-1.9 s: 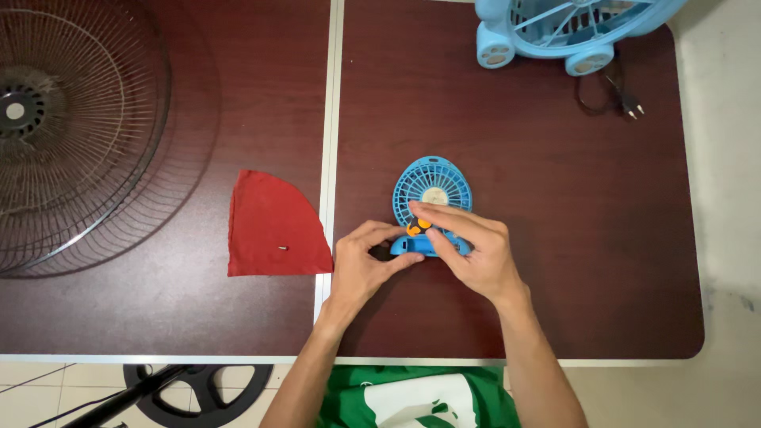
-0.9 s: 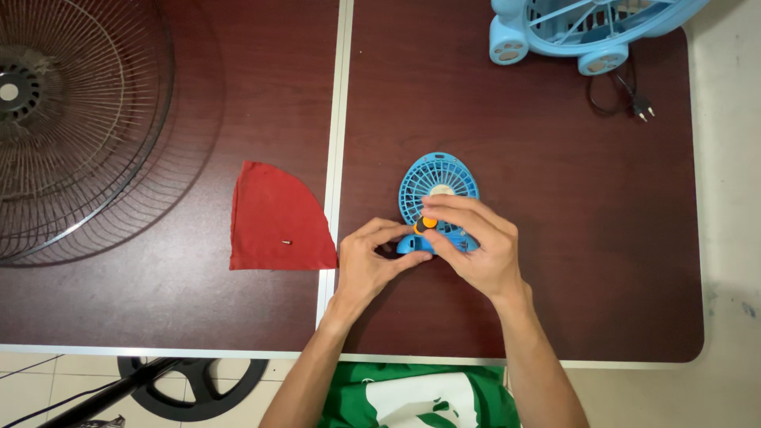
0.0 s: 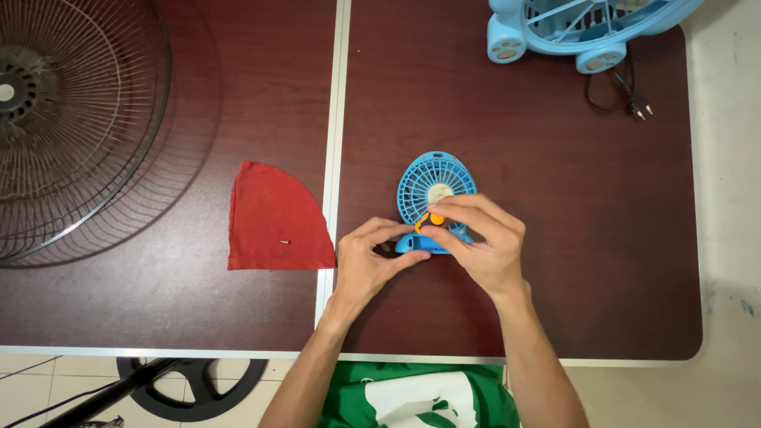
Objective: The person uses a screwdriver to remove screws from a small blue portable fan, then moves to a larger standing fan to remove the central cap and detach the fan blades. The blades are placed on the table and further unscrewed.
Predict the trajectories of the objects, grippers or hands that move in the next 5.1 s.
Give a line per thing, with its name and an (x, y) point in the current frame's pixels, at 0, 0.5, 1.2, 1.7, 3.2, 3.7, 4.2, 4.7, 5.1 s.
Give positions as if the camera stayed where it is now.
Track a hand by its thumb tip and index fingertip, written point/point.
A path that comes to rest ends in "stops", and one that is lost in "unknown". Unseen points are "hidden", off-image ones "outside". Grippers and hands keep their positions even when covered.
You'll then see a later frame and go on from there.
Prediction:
right hand: (426, 226)/(435, 203) (425, 229)/(437, 206) (426, 229)/(433, 207) (424, 229)/(430, 209) (431, 239)/(426, 210) (424, 230)/(434, 212) (422, 234)/(435, 210) (425, 248)/(429, 229) (439, 237)/(438, 232)

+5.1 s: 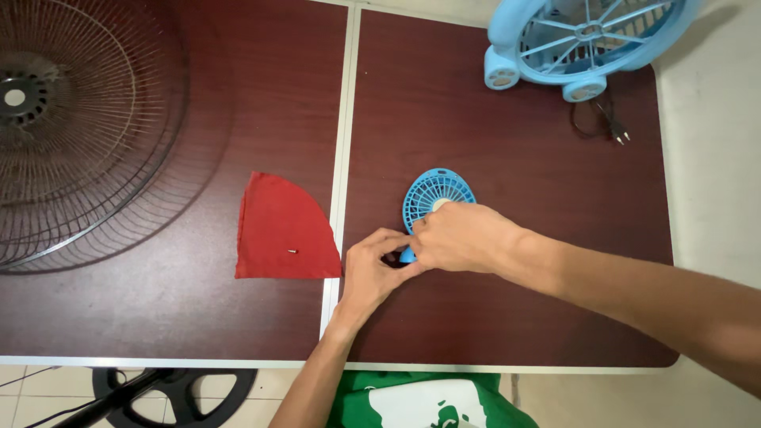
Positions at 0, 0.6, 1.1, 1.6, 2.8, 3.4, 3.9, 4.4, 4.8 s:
small blue portable fan: (438, 213) (440, 211) (438, 211) (438, 210) (437, 207) (440, 205) (443, 226) (448, 215) (454, 207)
orange and black screwdriver: hidden hidden hidden hidden hidden hidden (492, 234) (470, 232) (461, 218)
left hand: (428, 264)/(415, 239) (426, 264)/(412, 239) (423, 263)/(411, 238) (425, 261)/(413, 244) (428, 263)/(412, 241) (431, 261)/(416, 239) (394, 233)/(391, 215) (421, 240)/(412, 205) (431, 234)/(419, 203)
right hand: (441, 245)/(440, 241) (439, 247)/(445, 247) (433, 252)/(414, 249) (431, 250)/(405, 238) (435, 246)/(425, 234) (429, 239)/(429, 230) (482, 244)/(475, 225) (459, 242)/(456, 227) (454, 226)/(451, 216)

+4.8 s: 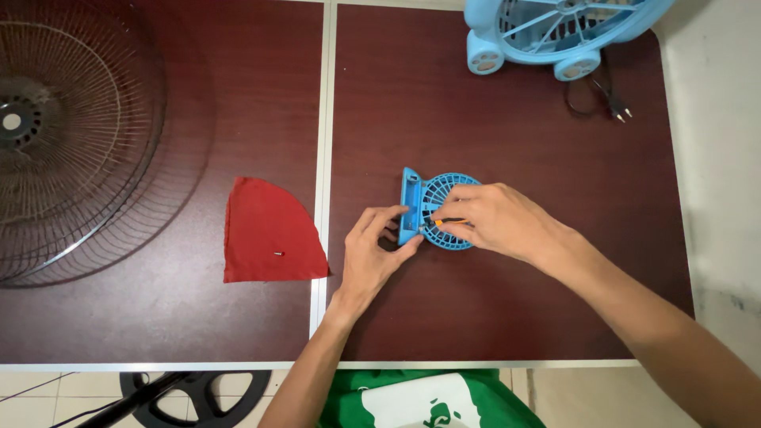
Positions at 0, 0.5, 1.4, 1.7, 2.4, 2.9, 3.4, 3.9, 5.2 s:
orange and black screwdriver: (447, 222) (438, 223) (423, 226) (427, 224) (437, 220) stops
right hand: (441, 231)/(438, 221) (440, 231)/(433, 223) (436, 225)/(415, 213) (440, 245)/(408, 235) (446, 223)/(440, 201) (444, 226)/(439, 207) (439, 229)/(437, 210) (438, 229)/(438, 209) (437, 222)/(436, 200)

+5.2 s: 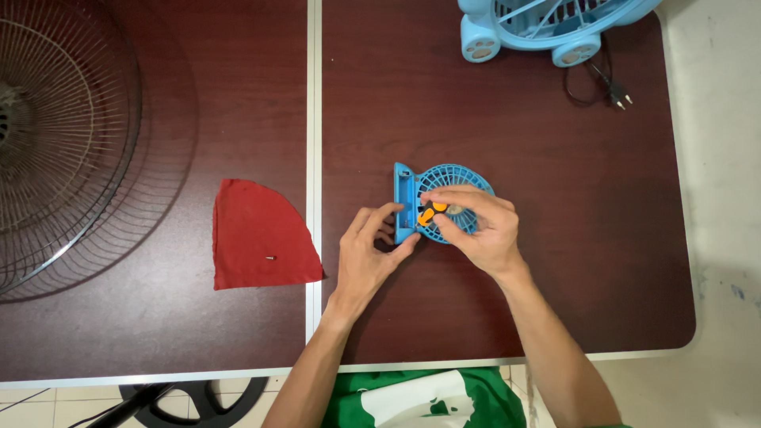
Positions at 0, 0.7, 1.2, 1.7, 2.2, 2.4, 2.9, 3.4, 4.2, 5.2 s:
right hand: (436, 217)/(435, 195) (436, 215)/(440, 191) (442, 213)/(441, 197) (440, 218)/(436, 199) (432, 220)/(435, 198) (437, 216)/(434, 195) (438, 216)/(440, 195) (434, 218)/(446, 198) (440, 214)/(440, 196) (442, 234)/(457, 238)

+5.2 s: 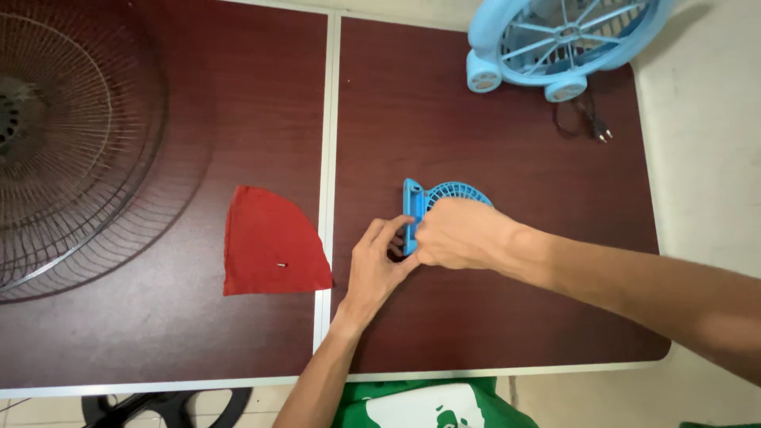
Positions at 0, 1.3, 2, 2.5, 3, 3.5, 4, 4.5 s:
small blue portable fan: (445, 218) (443, 217) (441, 216) (437, 219) (428, 234) (422, 207) stops
left hand: (425, 251)/(411, 218) (421, 248)/(406, 215) (420, 247)/(406, 217) (420, 250)/(406, 219) (392, 234)/(388, 216) (444, 259)/(430, 225) (441, 258)/(436, 219) (440, 257)/(438, 213)
right hand: (450, 243)/(464, 247) (428, 234)/(432, 229) (436, 239)/(419, 224) (429, 233)/(433, 227) (493, 244)/(484, 231) (499, 244)/(492, 231) (493, 248)/(488, 236) (488, 248)/(482, 236)

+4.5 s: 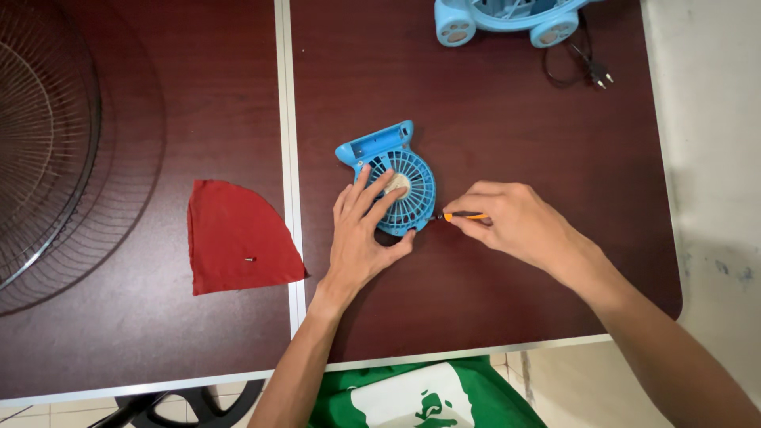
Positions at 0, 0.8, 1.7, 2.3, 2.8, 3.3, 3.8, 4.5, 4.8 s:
orange and black screwdriver: (461, 216) (441, 214) (441, 207) stops
right hand: (453, 222)/(448, 210) (458, 224)/(429, 199) (443, 210)/(447, 188) (436, 213)/(445, 193) (434, 212)/(443, 194) (438, 215)/(450, 196) (436, 211)/(449, 194) (444, 212)/(445, 196) (434, 210)/(451, 194)

